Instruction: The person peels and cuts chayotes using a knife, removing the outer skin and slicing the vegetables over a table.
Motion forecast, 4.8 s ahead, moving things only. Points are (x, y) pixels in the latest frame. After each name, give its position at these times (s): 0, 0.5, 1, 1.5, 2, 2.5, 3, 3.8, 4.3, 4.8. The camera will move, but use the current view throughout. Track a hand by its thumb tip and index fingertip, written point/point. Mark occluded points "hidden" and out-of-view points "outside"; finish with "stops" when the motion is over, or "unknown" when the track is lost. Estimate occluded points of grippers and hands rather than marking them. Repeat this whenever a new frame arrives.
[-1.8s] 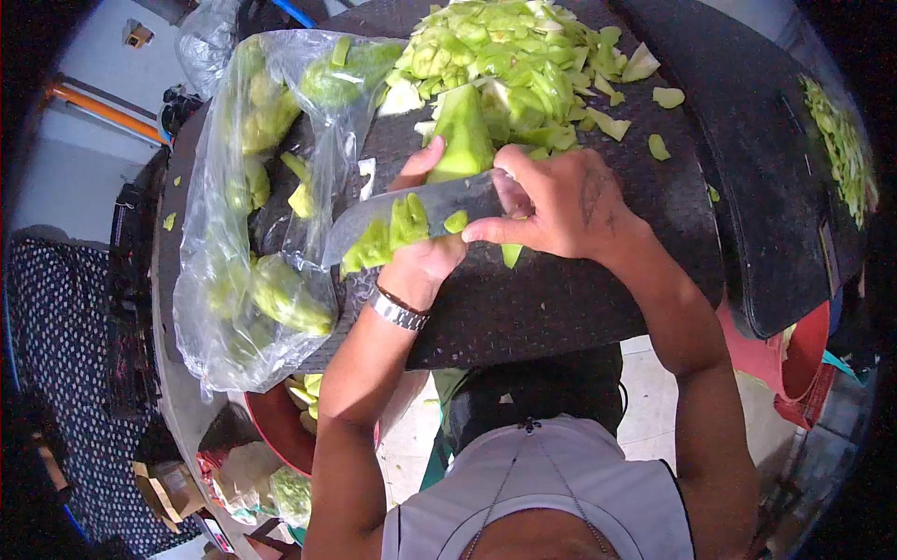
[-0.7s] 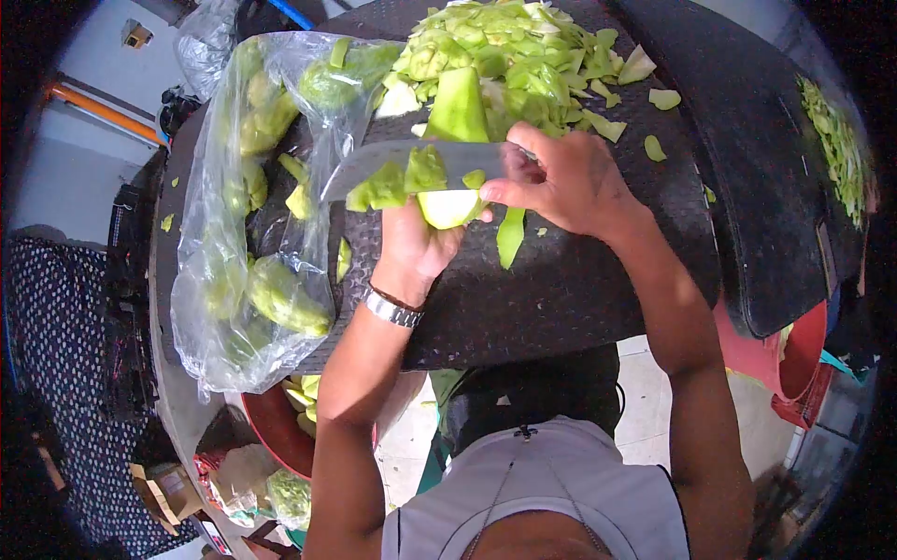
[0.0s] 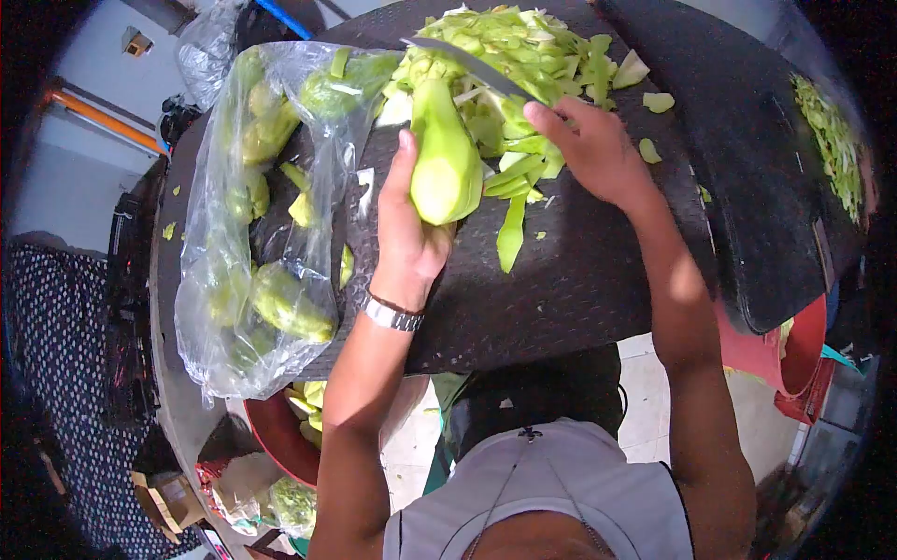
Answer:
kitchen knife with red handle: (505, 84) (447, 169) (479, 134) (497, 112) (550, 90) (525, 102) (581, 64) (498, 165) (474, 231) (468, 247)
peeled chayote, whole then half: (444, 157) (445, 167) (456, 184) (453, 170) (444, 159) (440, 162) (402, 165) (430, 195) (451, 223) (453, 237)
left hand: (399, 134)/(438, 126) (404, 154)/(456, 139) (405, 159)/(470, 147) (409, 141)/(478, 135) (458, 165)/(448, 136) (484, 187)/(440, 125) (367, 137)/(413, 131) (366, 134)/(412, 136) (393, 172)/(440, 168) (399, 183)/(446, 183)
right hand: (526, 113)/(554, 132) (483, 200)/(527, 174) (509, 168)/(548, 147) (519, 142)/(557, 134) (556, 96)/(570, 133) (554, 118)/(582, 134) (586, 99)/(579, 111) (511, 227)/(504, 237) (512, 296)/(493, 273) (502, 315)/(497, 275)

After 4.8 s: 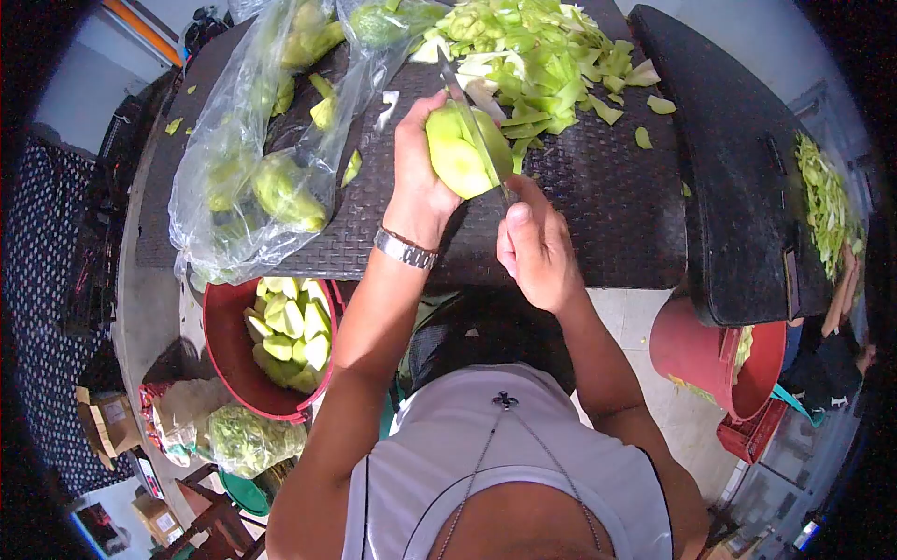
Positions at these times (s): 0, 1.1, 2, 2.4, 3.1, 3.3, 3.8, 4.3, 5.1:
kitchen knife with red handle: (484, 147) (497, 159) (547, 110) (545, 126) (521, 156) (547, 187) (544, 213) (535, 212) (538, 205)
peeled chayote, whole then half: (465, 148) (473, 183) (497, 181) (505, 184) (501, 181) (510, 194) (519, 213) (514, 209) (519, 203)
left hand: (433, 93)/(471, 103) (441, 121)/(472, 130) (489, 190)/(483, 169) (505, 196)/(493, 182) (492, 178)/(486, 91) (497, 196)/(535, 160) (485, 214)/(526, 182) (501, 225)/(529, 176) (519, 235)/(531, 174)
right hand: (503, 203)/(499, 184) (528, 214)/(497, 201) (549, 175)/(560, 178) (528, 214)/(561, 186) (534, 220)/(562, 182) (533, 225)/(557, 197) (564, 240)/(581, 233) (558, 248)/(575, 217) (545, 229)/(567, 213)

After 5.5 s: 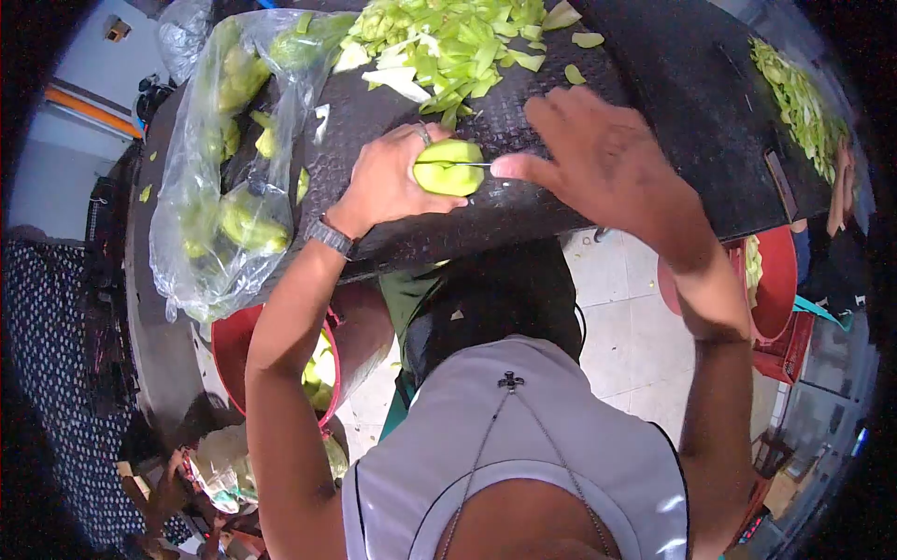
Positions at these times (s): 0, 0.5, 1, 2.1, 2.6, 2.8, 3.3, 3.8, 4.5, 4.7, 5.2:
kitchen knife with red handle: (474, 164) (478, 166) (455, 160) (446, 174) (489, 50) (492, 23) outside (387, 74) (451, 19) outside outside
peeled chayote, whole then half: (448, 168) (452, 169) (441, 160) (409, 195) (402, 209) (404, 213) (395, 169) (404, 89) (406, 35) (406, 35) (423, 56)
left hand: (457, 201)/(450, 142) (458, 204)/(452, 149) (450, 197)/(442, 140) (447, 189)/(382, 151) (384, 213)/(431, 170) (391, 211)/(434, 191) (417, 209)/(415, 166) (421, 85)/(415, 64) (372, 78)/(359, 81) (375, 64)/(366, 51) (422, 80)/(441, 48)
right hand: (511, 180)/(543, 121) (498, 194)/(521, 162) (488, 170)/(516, 152) (490, 201)/(505, 200) (505, 114)/(516, 119) (497, 67)/(509, 72) (459, 15)/(481, 22) (422, 91)/(462, 70) (472, 30)/(504, 56) (496, 3)/(511, 38) (495, 5)/(516, 31)

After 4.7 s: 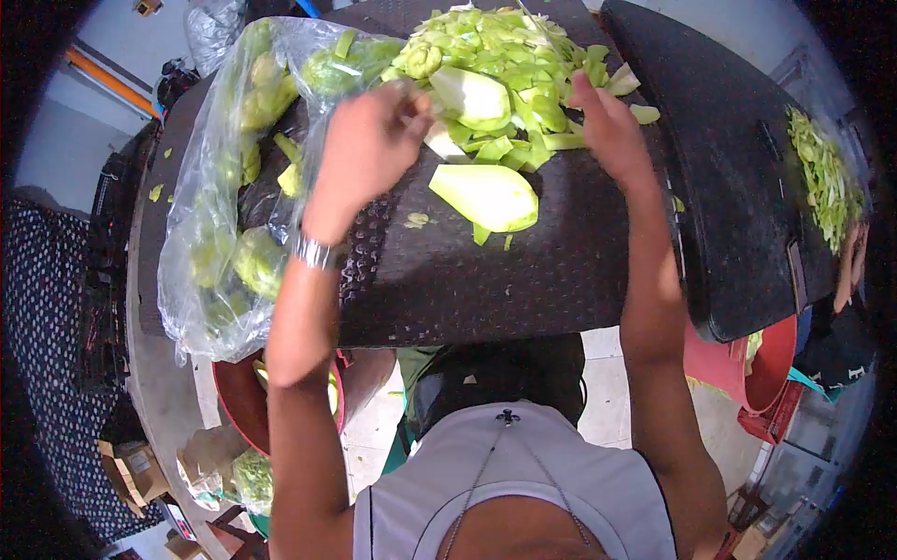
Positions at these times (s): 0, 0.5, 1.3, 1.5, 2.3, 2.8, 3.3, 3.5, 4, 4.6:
kitchen knife with red handle: (554, 50) (559, 51) (499, 94) (463, 100) (450, 157) (497, 94) (531, 97) (503, 97) (506, 123) (538, 82)
peeled chayote, whole then half: (469, 98) (478, 118) (453, 167) (418, 160) (432, 187) (390, 187) (423, 172) (427, 169) (439, 171) (462, 166)
left hand: (427, 126)/(418, 107) (473, 145)/(496, 106) (487, 179)/(463, 142) (457, 159)/(439, 134) (462, 177)/(456, 165) (397, 149)/(412, 154) (427, 133)/(444, 138) (432, 131)/(444, 139) (435, 139)/(450, 141) (407, 129)/(464, 123)
right hand: (572, 77)/(575, 110) (572, 79)/(581, 103) (528, 119)/(560, 117) (502, 133)/(525, 127) (474, 177)/(521, 150) (521, 119)/(560, 127) (538, 125)/(582, 131) (530, 135)/(566, 132) (560, 148)/(575, 126) (562, 123)/(585, 115)

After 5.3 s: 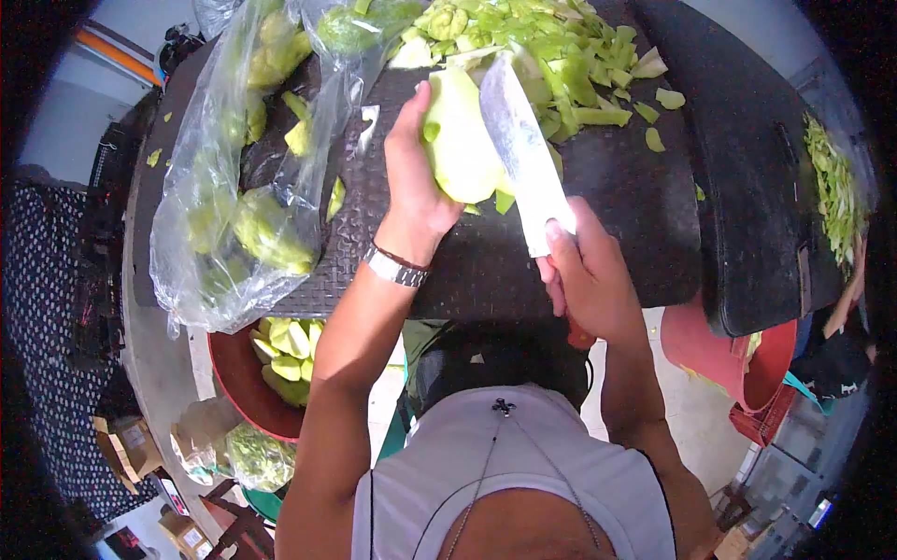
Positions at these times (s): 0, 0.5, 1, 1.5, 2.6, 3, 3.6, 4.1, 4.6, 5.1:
kitchen knife with red handle: (530, 171) (532, 187) (532, 161) (523, 189) (441, 189) (436, 177) (468, 121) (434, 121) (425, 149) (415, 123)
peeled chayote, whole then half: (461, 136) (461, 139) (494, 157) (480, 155) (437, 133) (438, 139) (426, 124) (415, 95) (421, 106) (430, 114)
left hand: (420, 87)/(463, 86) (419, 89)/(461, 87) (453, 101)/(507, 102) (446, 101)/(494, 104) (365, 106)/(447, 86) (374, 117)/(446, 100) (443, 113)/(449, 107) (353, 68)/(424, 45) (360, 87)/(430, 68) (368, 100)/(438, 85)
right hand: (551, 223)/(548, 229) (546, 244)/(542, 250) (538, 216)/(528, 216) (529, 243)/(526, 249) (465, 252)/(513, 239) (465, 239)/(501, 241) (511, 134)/(485, 216) (472, 165)/(491, 190) (459, 190)/(486, 202) (458, 172)/(480, 183)

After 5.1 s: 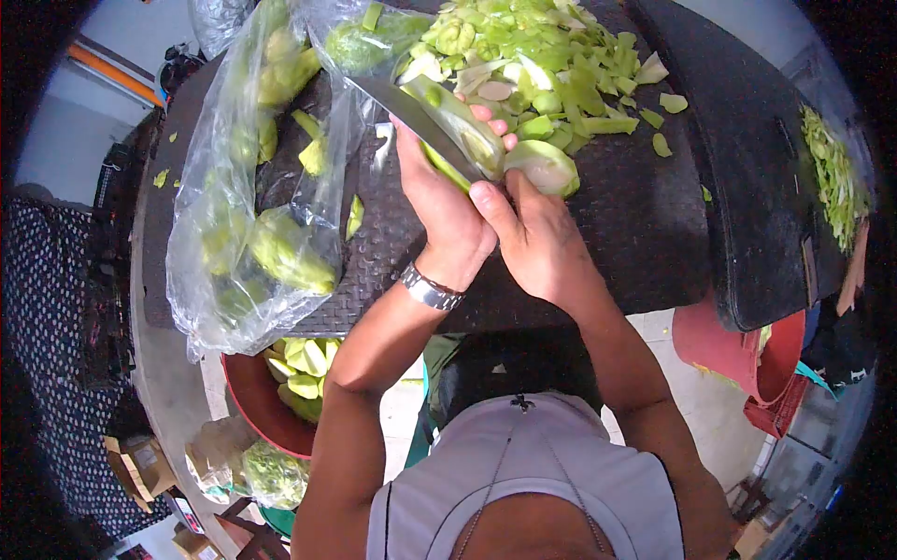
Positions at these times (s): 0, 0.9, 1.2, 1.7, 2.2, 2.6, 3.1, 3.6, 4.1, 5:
kitchen knife with red handle: (437, 140) (540, 68) (501, 35) (532, 66) (559, 75) (562, 79) (562, 64) (513, 119) (502, 115) (570, 69)
peeled chayote, whole then half: (453, 132) (468, 127) (485, 133) (392, 274) hidden hidden hidden hidden hidden hidden
peeled chayote half: (537, 168) (537, 168) (537, 168) (537, 168) (537, 168) (543, 178) (541, 143) (522, 147) (523, 153) (484, 148)
left hand: (391, 118)/(459, 102) (458, 117)/(485, 91) (477, 127)/(510, 101) (368, 281)/(405, 219) (298, 363)/(284, 328) (548, 202)/(555, 139) (566, 154)/(549, 118) (541, 146)/(518, 97) (548, 143)/(536, 112) (475, 90)/(526, 111)
right hand: (483, 188)/(502, 198) (515, 118)/(546, 116) (499, 75)/(520, 81) (537, 104)/(564, 110) (561, 114)/(576, 119) (565, 114)/(584, 132) (576, 106)/(594, 106) (544, 153)/(581, 135) (553, 136)/(587, 129) (577, 101)/(618, 131)

